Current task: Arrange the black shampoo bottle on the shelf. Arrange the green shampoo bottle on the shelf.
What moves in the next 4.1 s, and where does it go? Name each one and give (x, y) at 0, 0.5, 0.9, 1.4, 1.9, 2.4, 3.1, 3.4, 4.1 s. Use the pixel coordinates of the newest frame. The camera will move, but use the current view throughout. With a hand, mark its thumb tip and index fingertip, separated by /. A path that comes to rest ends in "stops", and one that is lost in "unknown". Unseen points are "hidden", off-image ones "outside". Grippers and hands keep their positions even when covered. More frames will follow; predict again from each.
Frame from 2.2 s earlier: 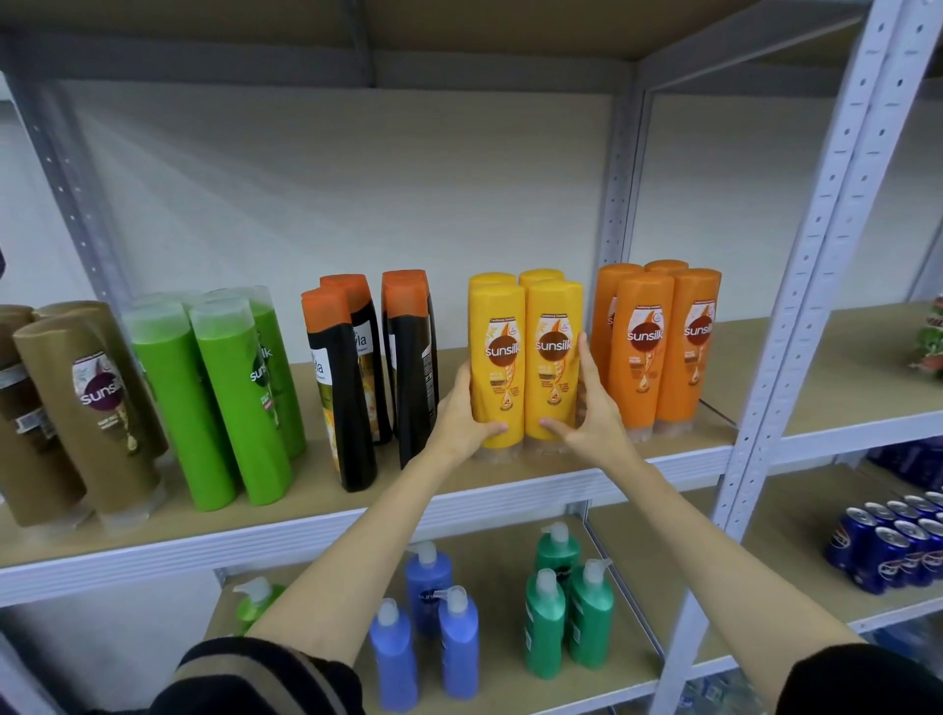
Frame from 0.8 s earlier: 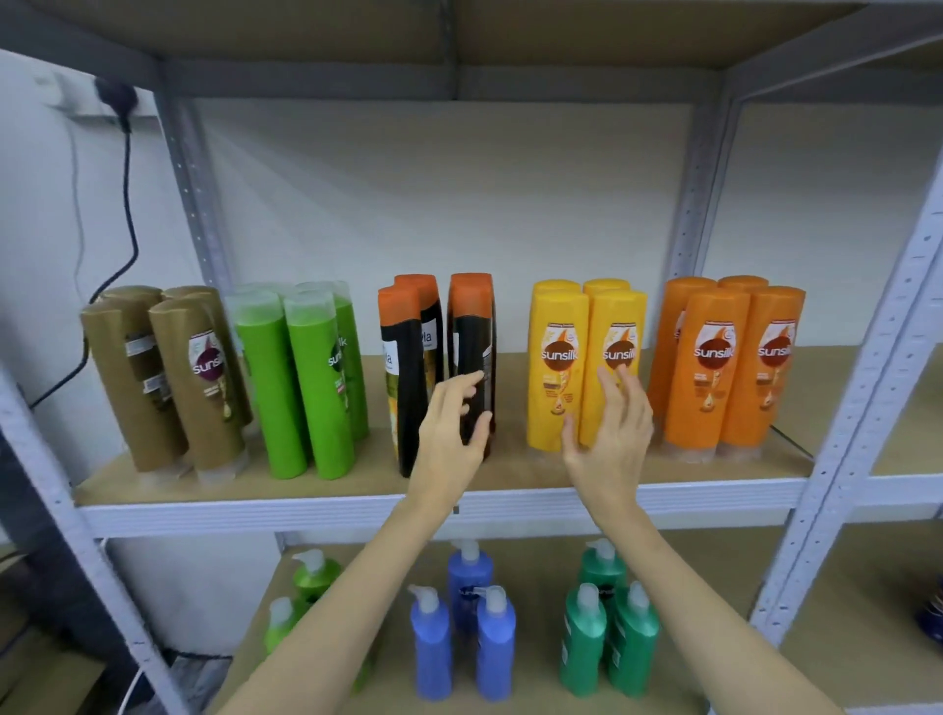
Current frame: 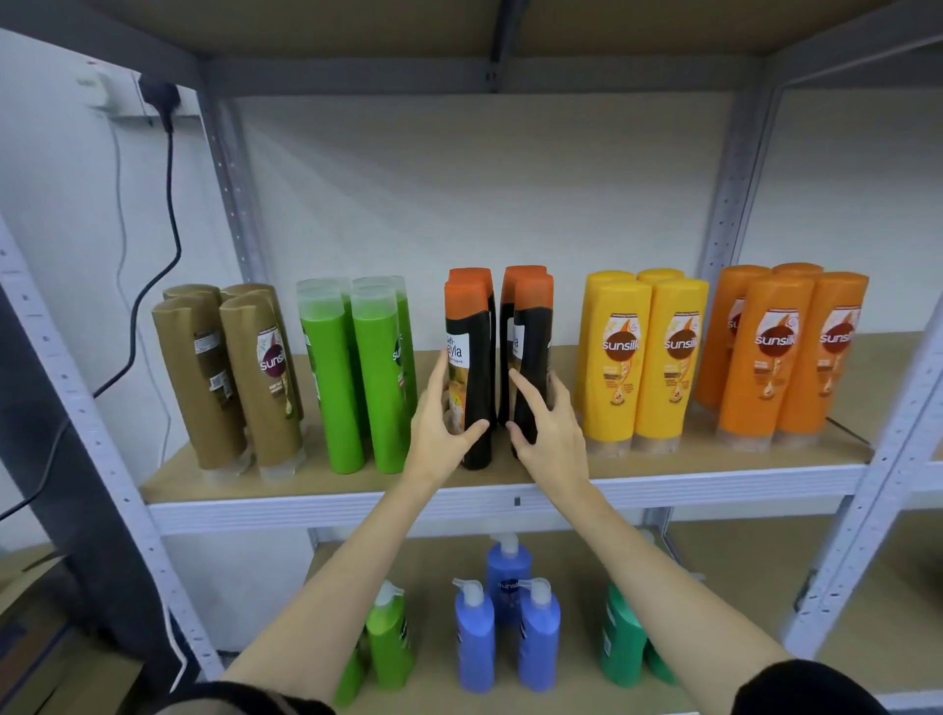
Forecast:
left hand: (486, 423)/(447, 350) (509, 415)/(457, 349) (496, 421)/(459, 354) (498, 418)/(459, 355) (499, 417)/(459, 354) (500, 420)/(457, 354) (349, 421)/(289, 369) (364, 428)/(313, 373) (367, 430)/(313, 368)
right hand: (511, 421)/(516, 367) (537, 427)/(538, 371) (536, 422)/(545, 357) (520, 425)/(553, 348) (516, 430)/(555, 347) (516, 431)/(556, 351) (375, 428)/(407, 363) (370, 428)/(406, 357) (389, 442)/(410, 365)

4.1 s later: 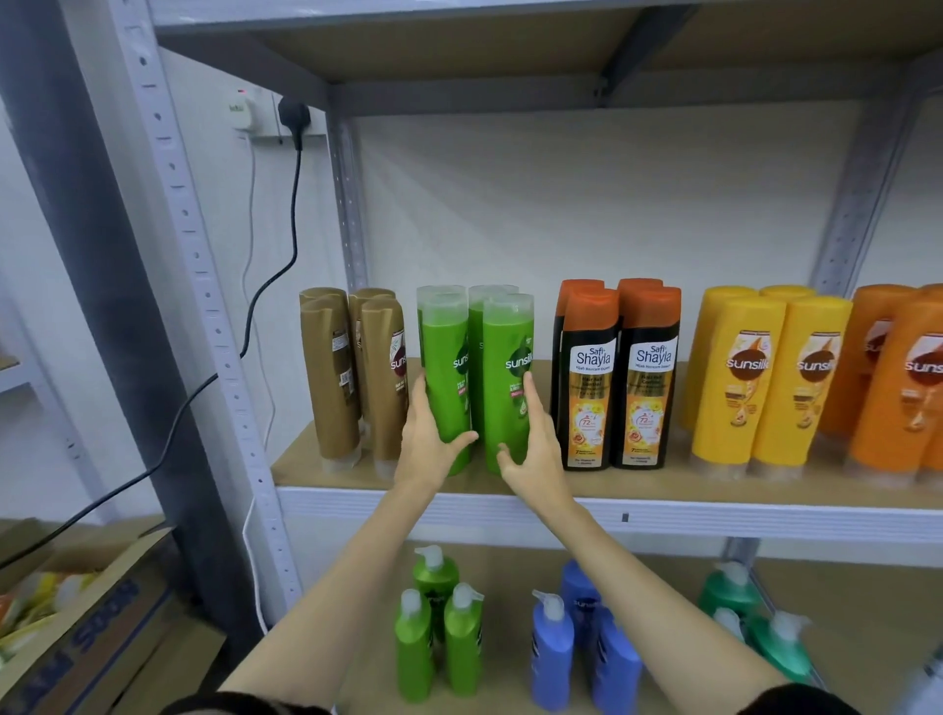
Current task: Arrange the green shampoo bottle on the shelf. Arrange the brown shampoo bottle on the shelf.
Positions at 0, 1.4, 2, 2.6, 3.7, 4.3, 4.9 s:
brown Sunsilk bottle: (385, 379) (385, 379) (385, 379) (385, 379) (375, 378) (368, 379) (366, 379)
left hand: (478, 433)/(429, 371) (476, 443)/(418, 382) (467, 443)/(422, 404) (376, 453)/(359, 428) (349, 437)/(305, 399) (348, 441)/(296, 377) (342, 438)/(291, 373)
right hand: (498, 446)/(526, 372) (492, 446)/(531, 371) (488, 448)/(527, 374) (444, 446)/(433, 404) (363, 449)/(404, 393) (359, 454)/(390, 382) (368, 448)/(380, 381)

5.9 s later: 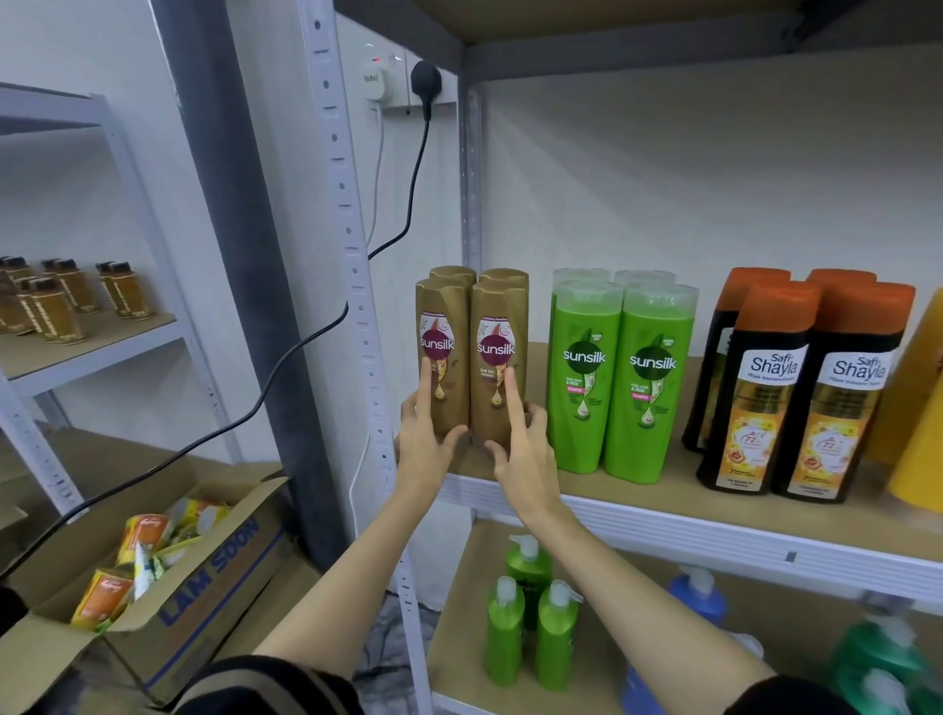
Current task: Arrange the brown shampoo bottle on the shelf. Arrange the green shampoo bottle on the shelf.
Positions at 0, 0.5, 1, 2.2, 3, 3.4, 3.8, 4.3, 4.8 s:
left hand: (464, 422)/(423, 361) (463, 421)/(424, 358) (461, 437)/(428, 380) (520, 686)/(500, 643) (526, 648)/(505, 608) (505, 644)/(491, 606) (522, 636)/(495, 601) (524, 652)/(492, 600) (522, 657)/(488, 600)
right hand: (489, 439)/(515, 371) (479, 438)/(512, 365) (497, 463)/(520, 394) (559, 687)/(576, 641) (554, 657)/(571, 614) (535, 659)/(565, 612) (539, 661)/(566, 610) (534, 666)/(573, 623) (535, 664)/(573, 625)

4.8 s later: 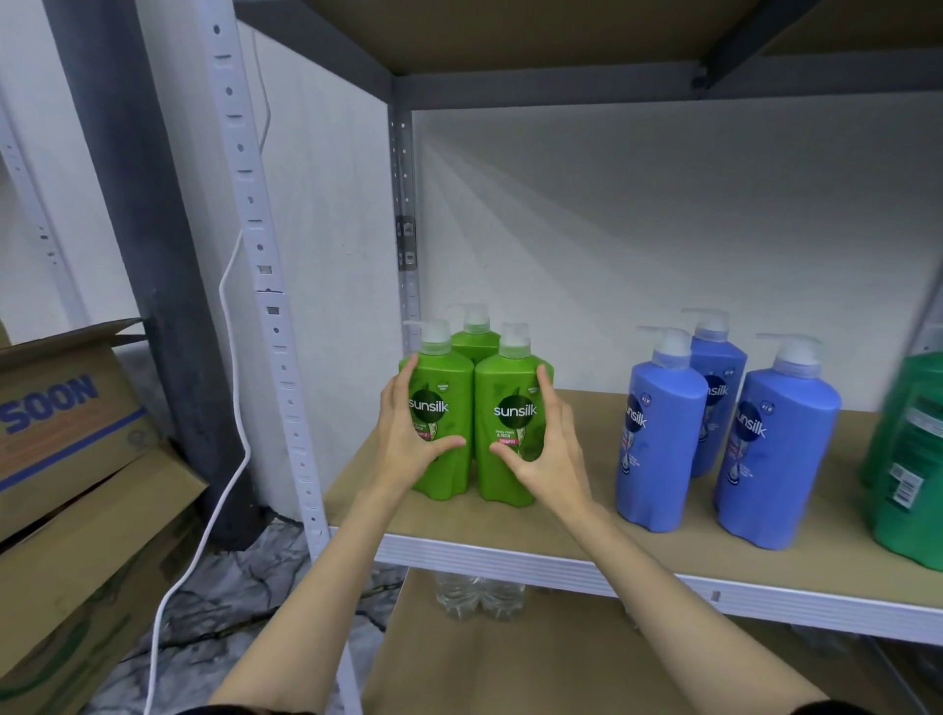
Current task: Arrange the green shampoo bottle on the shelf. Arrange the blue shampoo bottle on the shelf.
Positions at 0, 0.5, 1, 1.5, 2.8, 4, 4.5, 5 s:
blue pump bottle: (660, 444) (660, 444) (660, 444) (670, 445) (685, 440) (682, 440) stops
blue pump bottle: (776, 456) (776, 456) (776, 456) (755, 451) (752, 447) (767, 447) stops
left hand: (469, 442)/(415, 354) (470, 429)/(412, 358) (659, 486)/(618, 408) (685, 479)/(634, 381) (711, 438)/(683, 362) (727, 438)/(693, 365) outside/(922, 443) outside/(933, 423)
right hand: (489, 444)/(543, 362) (513, 450)/(555, 374) (756, 481)/(775, 428) (750, 453)/(798, 384) (767, 458)/(802, 376) (788, 458)/(819, 379) outside outside

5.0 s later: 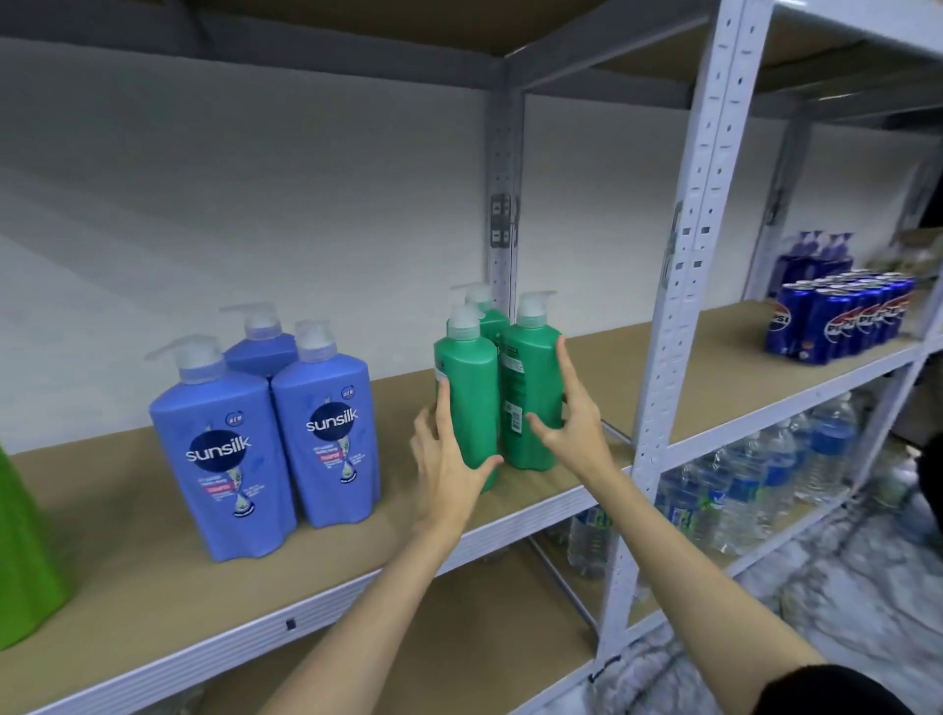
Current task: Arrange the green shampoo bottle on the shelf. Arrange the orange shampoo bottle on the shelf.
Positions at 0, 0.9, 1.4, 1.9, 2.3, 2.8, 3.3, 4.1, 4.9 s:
left hand: (503, 460)/(439, 377) (481, 413)/(454, 340) (488, 419)/(453, 335) (481, 416)/(458, 336) (482, 417)/(453, 338) (478, 414)/(449, 336) (474, 457)/(471, 397) (542, 158)/(539, 133) outside
right hand: (528, 415)/(563, 334) (538, 380)/(551, 325) (517, 399)/(558, 323) (516, 396)/(560, 327) (515, 394)/(560, 325) (513, 394)/(558, 325) (539, 413)/(557, 365) (626, 177)/(630, 156) outside

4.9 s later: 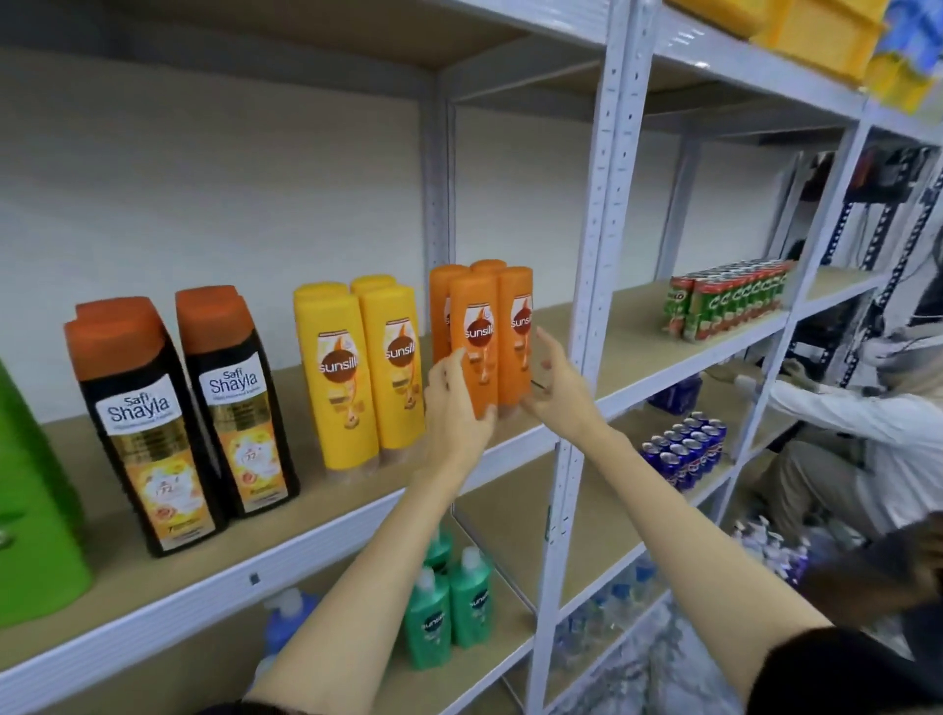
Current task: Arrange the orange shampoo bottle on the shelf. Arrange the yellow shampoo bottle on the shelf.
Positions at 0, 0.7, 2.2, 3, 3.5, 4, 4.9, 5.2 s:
left hand: (492, 400)/(459, 341) (487, 393)/(462, 326) (498, 370)/(448, 326) (490, 372)/(449, 324) (490, 372)/(448, 324) (493, 371)/(453, 325) (379, 445)/(332, 374) (375, 446)/(329, 373)
right hand: (508, 392)/(534, 324) (503, 377)/(533, 302) (502, 355)/(533, 304) (504, 357)/(532, 306) (501, 357)/(528, 306) (504, 355)/(532, 306) (384, 440)/(418, 348) (392, 435)/(420, 349)

